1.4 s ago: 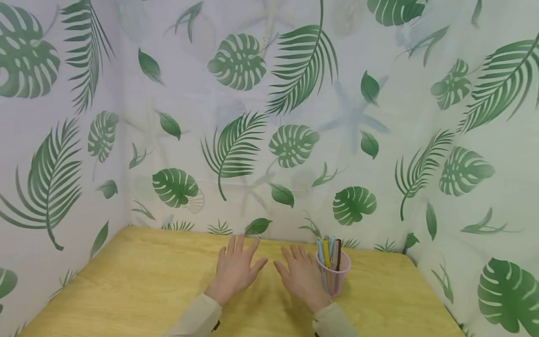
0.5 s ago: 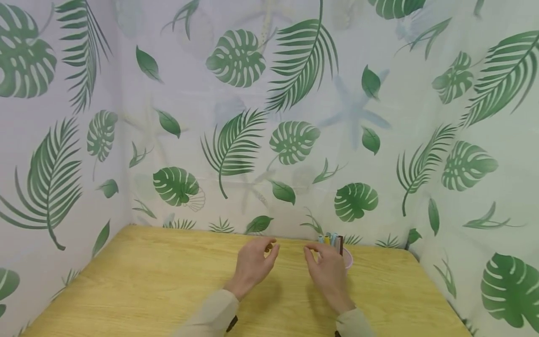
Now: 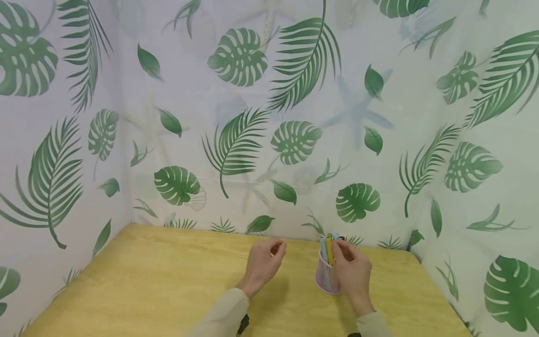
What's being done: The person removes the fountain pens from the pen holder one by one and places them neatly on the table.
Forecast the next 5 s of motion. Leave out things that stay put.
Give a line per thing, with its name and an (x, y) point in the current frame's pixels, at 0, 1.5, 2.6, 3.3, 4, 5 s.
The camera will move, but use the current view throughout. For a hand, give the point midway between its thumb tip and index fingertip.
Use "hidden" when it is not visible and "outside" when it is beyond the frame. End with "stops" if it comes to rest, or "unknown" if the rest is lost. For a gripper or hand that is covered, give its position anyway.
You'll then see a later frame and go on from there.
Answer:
light blue fountain pen: (324, 256) (324, 256) (325, 257) (325, 258) (322, 251) (308, 237)
left hand: (294, 239) (320, 236) (326, 235) (328, 234) (321, 226) (304, 209)
right hand: (336, 237) (348, 249) stops

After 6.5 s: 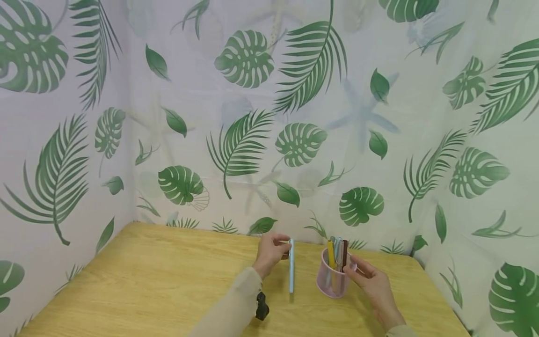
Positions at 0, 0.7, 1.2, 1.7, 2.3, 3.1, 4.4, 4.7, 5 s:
light blue fountain pen: (291, 266) (288, 278) (285, 281) stops
left hand: (297, 236) (292, 248) (293, 252) (291, 252) (292, 253) (292, 249) (311, 238) (315, 238) (322, 238)

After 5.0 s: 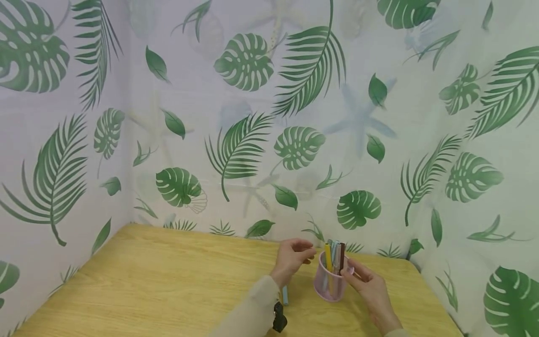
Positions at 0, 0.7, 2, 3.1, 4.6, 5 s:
yellow fountain pen: (329, 263) (329, 263) (329, 265) (330, 267) (305, 240) (290, 244)
left hand: (319, 240) (325, 237) (333, 243) (331, 248) (299, 217) (289, 219)

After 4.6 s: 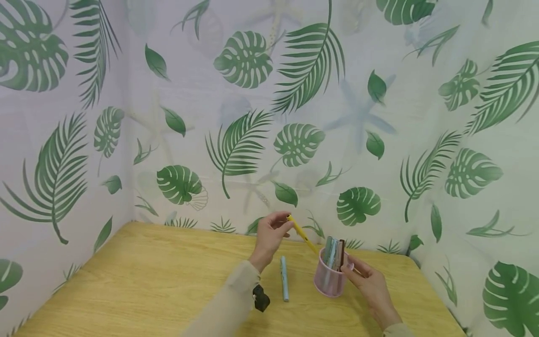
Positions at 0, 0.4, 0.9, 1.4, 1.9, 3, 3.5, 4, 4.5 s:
yellow fountain pen: (305, 237) (291, 241) (281, 253) (277, 261) (272, 263) (269, 272) (271, 275) stops
left hand: (299, 214) (289, 216) (279, 227) (278, 231) (278, 236) (276, 244) (279, 252) stops

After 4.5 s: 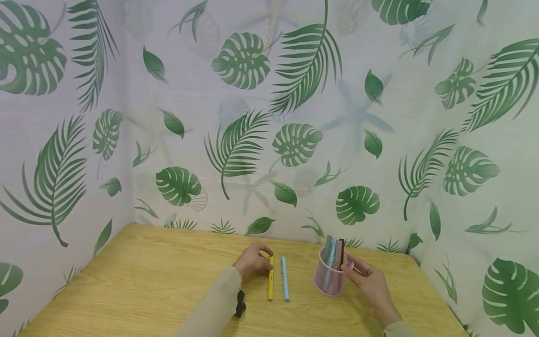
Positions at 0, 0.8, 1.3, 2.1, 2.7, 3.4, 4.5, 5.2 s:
left hand: (281, 255) (283, 256) (282, 256) (280, 253) (290, 240) (309, 242) (337, 238) (342, 237)

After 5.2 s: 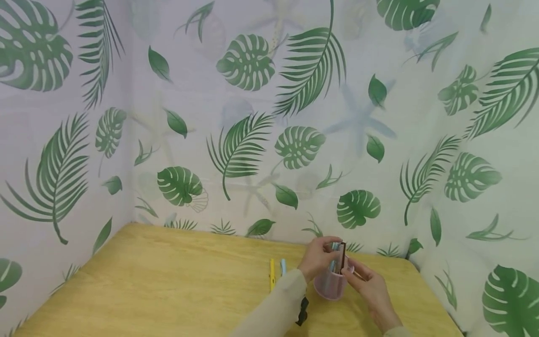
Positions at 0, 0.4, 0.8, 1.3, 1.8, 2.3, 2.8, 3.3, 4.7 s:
gray fountain pen: (339, 261) (338, 262) (337, 262) (336, 261) (328, 255) (325, 244) (319, 242) (306, 248) (283, 257)
left hand: (343, 241) (344, 243) (343, 245) (339, 240) (332, 230) (326, 222) (317, 218) (307, 220) (288, 226)

